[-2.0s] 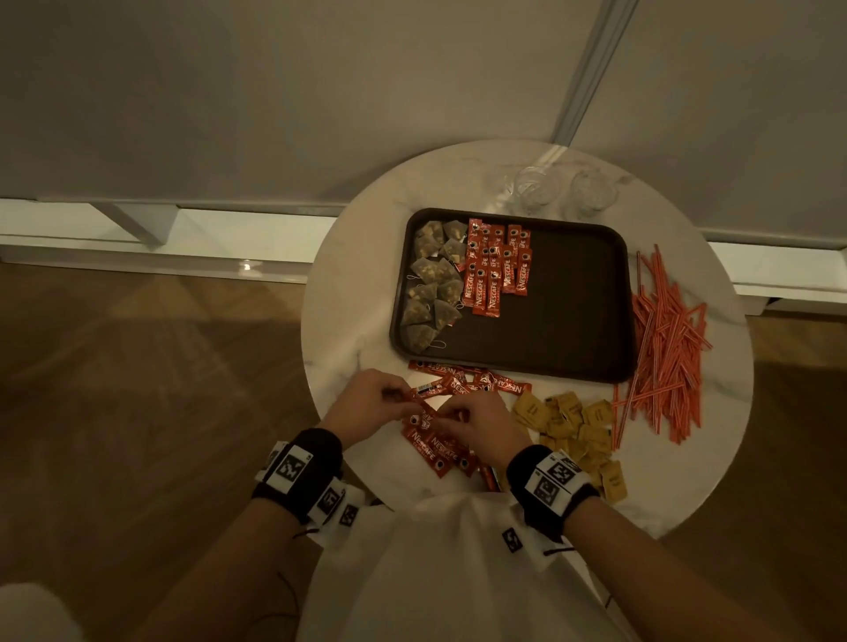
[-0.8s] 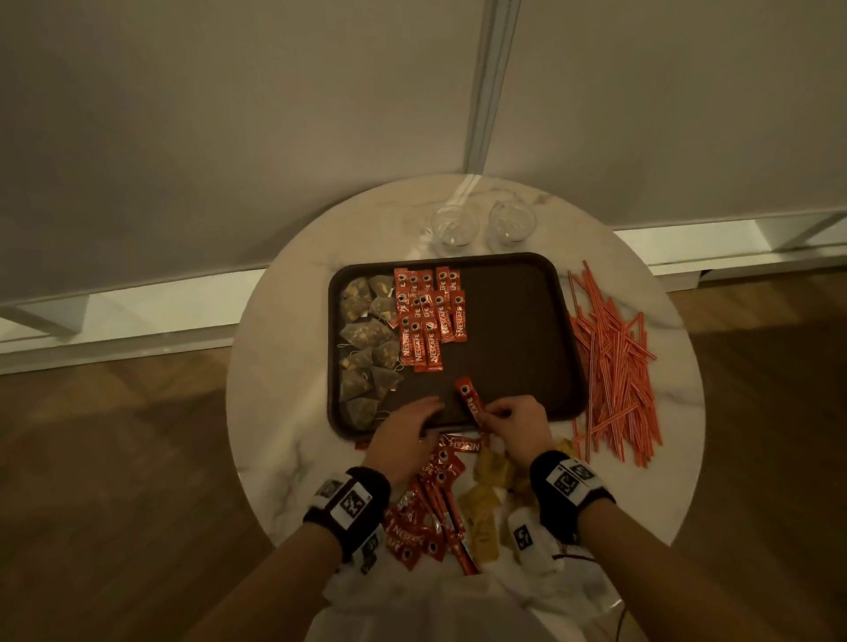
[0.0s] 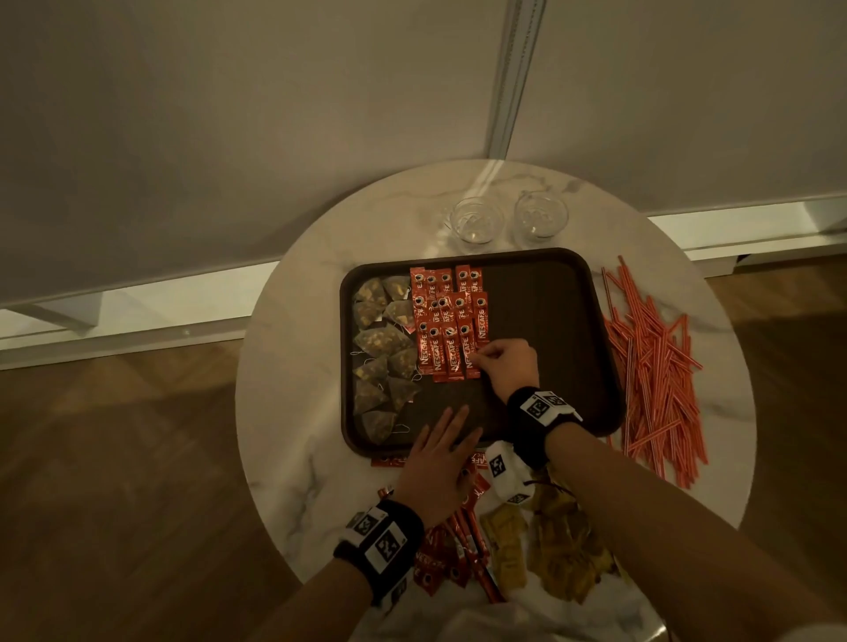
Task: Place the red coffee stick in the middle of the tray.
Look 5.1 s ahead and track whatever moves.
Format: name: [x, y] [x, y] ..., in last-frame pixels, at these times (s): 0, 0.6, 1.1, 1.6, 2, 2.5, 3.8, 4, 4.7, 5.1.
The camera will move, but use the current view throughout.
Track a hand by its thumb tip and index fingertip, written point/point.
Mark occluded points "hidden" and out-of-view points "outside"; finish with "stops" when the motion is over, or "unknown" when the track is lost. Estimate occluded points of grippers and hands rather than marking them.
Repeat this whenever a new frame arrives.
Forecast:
red coffee stick: hidden hidden hidden hidden [438, 506] [416, 515] [491, 403] [505, 371] [484, 349] [483, 349]
left hand: [473, 468]/[480, 424] [470, 471]/[480, 424] [377, 473]/[392, 468] [389, 502]/[383, 491] [362, 519]/[365, 520] [395, 531]/[406, 491] [482, 435]/[482, 423] [485, 450]/[486, 406] [487, 476]/[486, 412] [487, 477]/[485, 412]
right hand: [472, 353]/[473, 356] [474, 356]/[479, 362] [478, 469]/[476, 418] [468, 463]/[474, 413] [445, 478]/[447, 456] [437, 523]/[437, 520] [495, 414]/[494, 411] [509, 374]/[510, 372] [490, 340]/[494, 341] [499, 317]/[491, 314]

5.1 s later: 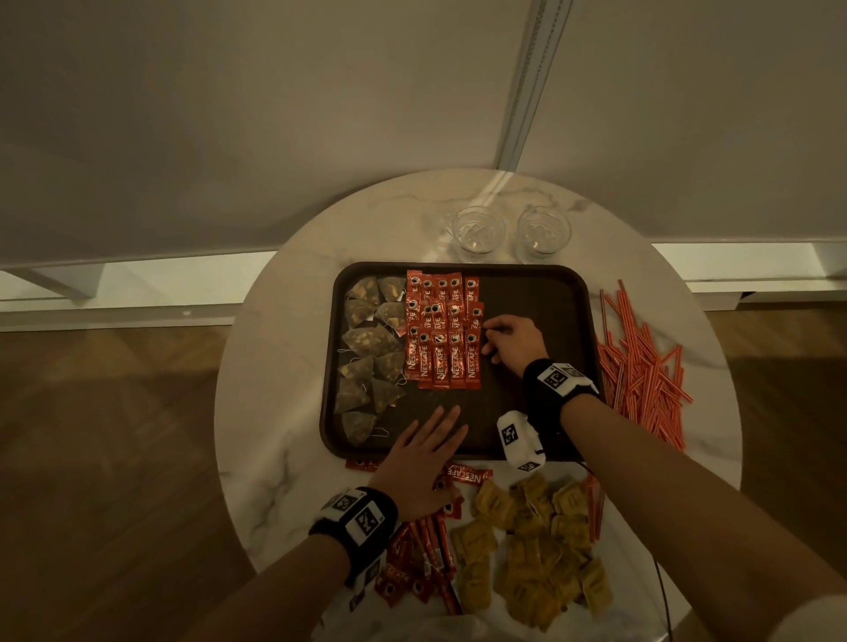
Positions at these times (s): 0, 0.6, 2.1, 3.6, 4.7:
red coffee stick: hidden hidden [380, 553] [422, 602] [419, 398]
left hand: [462, 490]/[467, 424] [461, 487]/[467, 422] [370, 561]/[367, 536] [420, 609]/[414, 580] [354, 466]/[351, 518]
right hand: [492, 329]/[484, 325] [497, 352]/[496, 345] [469, 497]/[478, 442] [438, 620]/[437, 616] [423, 398]/[426, 401]

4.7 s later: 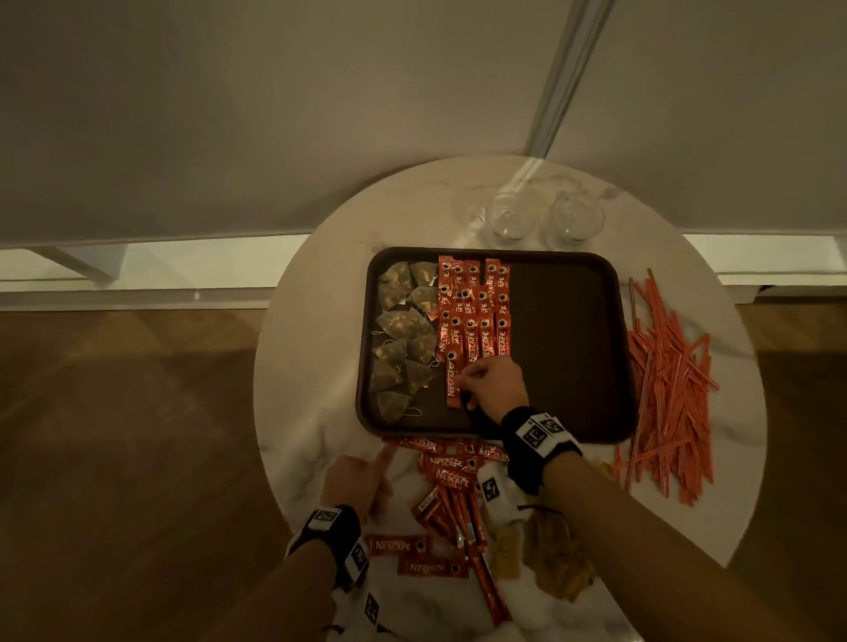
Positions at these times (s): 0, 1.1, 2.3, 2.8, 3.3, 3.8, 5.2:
red coffee stick: [433, 567] [433, 567] [445, 521] [465, 452] [470, 409] [461, 376] [460, 371]
left hand: [390, 442]/[387, 491] [392, 444]/[389, 491] [442, 548]/[439, 531] [468, 475]/[470, 478] [447, 436]/[441, 461] [408, 454]/[392, 494] [400, 497]/[400, 507]
right hand: [457, 379]/[460, 382] [479, 473]/[474, 475] [456, 500]/[451, 498] [478, 445]/[480, 434] [474, 420]/[475, 422] [466, 379]/[468, 384] [480, 486]/[482, 501]

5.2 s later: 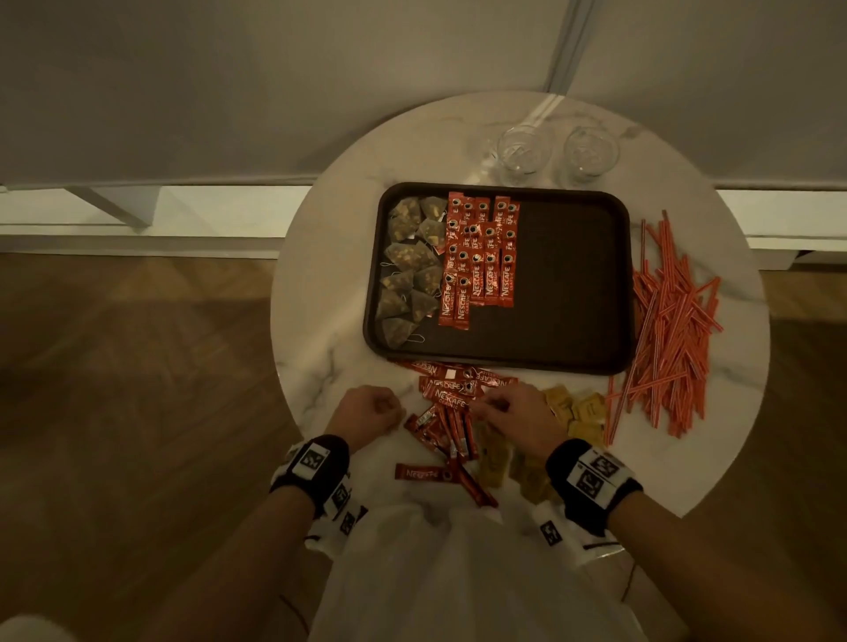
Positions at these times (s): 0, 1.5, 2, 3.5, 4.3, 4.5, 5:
red coffee stick: [423, 473] [458, 452] [477, 422] [476, 306] stops
left hand: [400, 412]/[400, 420] [461, 453]/[459, 458] [471, 434]/[470, 439] [413, 371]/[409, 410] [411, 397]/[415, 409] [432, 421]/[421, 415] [422, 435]/[412, 414]
right hand: [473, 402]/[474, 415] [471, 445]/[474, 453] [489, 394]/[485, 412] [479, 305]/[483, 311] [503, 339]/[502, 355] [495, 389]/[498, 408] [462, 417]/[469, 422]

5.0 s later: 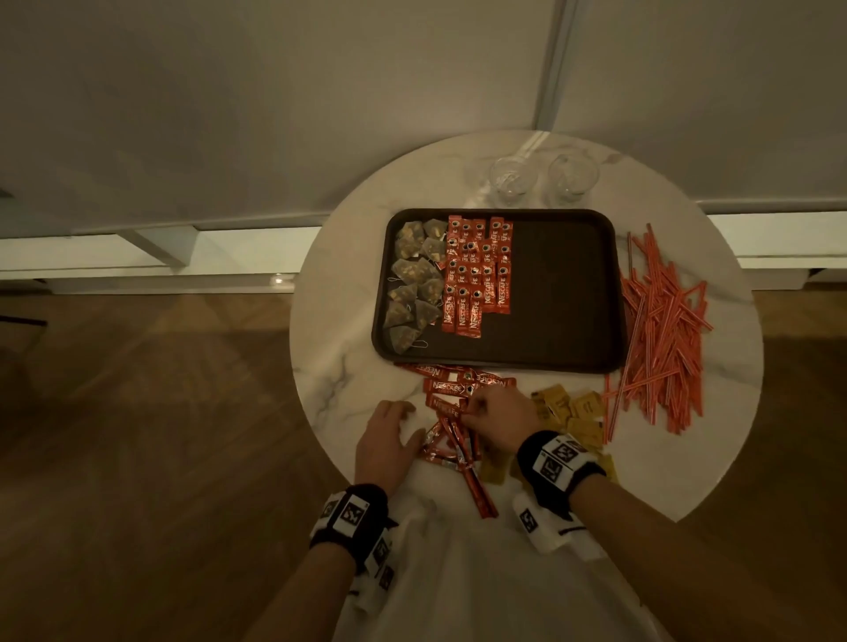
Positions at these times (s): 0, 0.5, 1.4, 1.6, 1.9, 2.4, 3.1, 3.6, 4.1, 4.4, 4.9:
red coffee stick: [450, 410] [463, 412] [490, 356] [492, 350] [496, 331] [489, 316] stops
red coffee stick: hidden hidden hidden hidden hidden hidden hidden [473, 425] [480, 405] [499, 394] [500, 390]
left hand: [425, 430]/[415, 411] [464, 429]/[464, 426] [483, 373]/[488, 385] [487, 366]/[493, 376] [481, 351]/[484, 370] [452, 364]/[451, 388] [449, 370]/[449, 397] [486, 416]/[463, 422] [476, 412]/[483, 407] [480, 380]/[488, 377] [492, 363]/[491, 372]
right hand: [462, 413]/[469, 417] [471, 413]/[472, 414] [496, 371]/[491, 374] [497, 361]/[492, 363] [501, 340]/[500, 347] [493, 315]/[497, 322] [498, 312]/[500, 319] [519, 406]/[517, 417] [497, 401]/[488, 416] [498, 398]/[496, 402] [503, 408]/[504, 404]

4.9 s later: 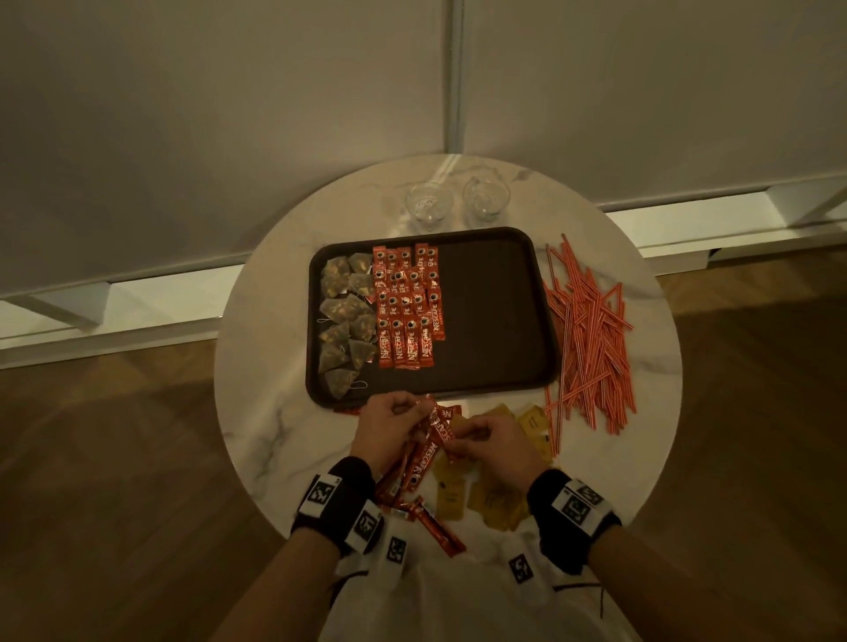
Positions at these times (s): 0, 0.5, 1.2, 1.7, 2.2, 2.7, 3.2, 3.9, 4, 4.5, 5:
red coffee stick: [442, 426] [459, 347] [440, 338] stops
red coffee stick: [438, 529] [438, 529] [438, 529] [438, 529] [438, 529] [439, 535] [431, 524] [410, 473] [404, 474] [387, 406] [384, 365]
left hand: [430, 399]/[431, 409] [438, 425]/[442, 381] [433, 429]/[442, 378] [434, 422]/[440, 379] [359, 460]/[367, 453] [400, 484]/[394, 474] [408, 500]/[410, 479] [391, 491]/[389, 482] [395, 472]/[392, 458] [383, 392]/[384, 382] [387, 345]/[385, 339]
right hand: [448, 443]/[449, 438] [461, 361]/[466, 355] [442, 348]/[445, 348] [443, 344]/[448, 349] [449, 438]/[454, 458] [417, 526]/[433, 505] [416, 508]/[432, 519] [426, 448]/[425, 457] [416, 456]/[418, 464] [424, 412]/[421, 419] [435, 382]/[433, 386]

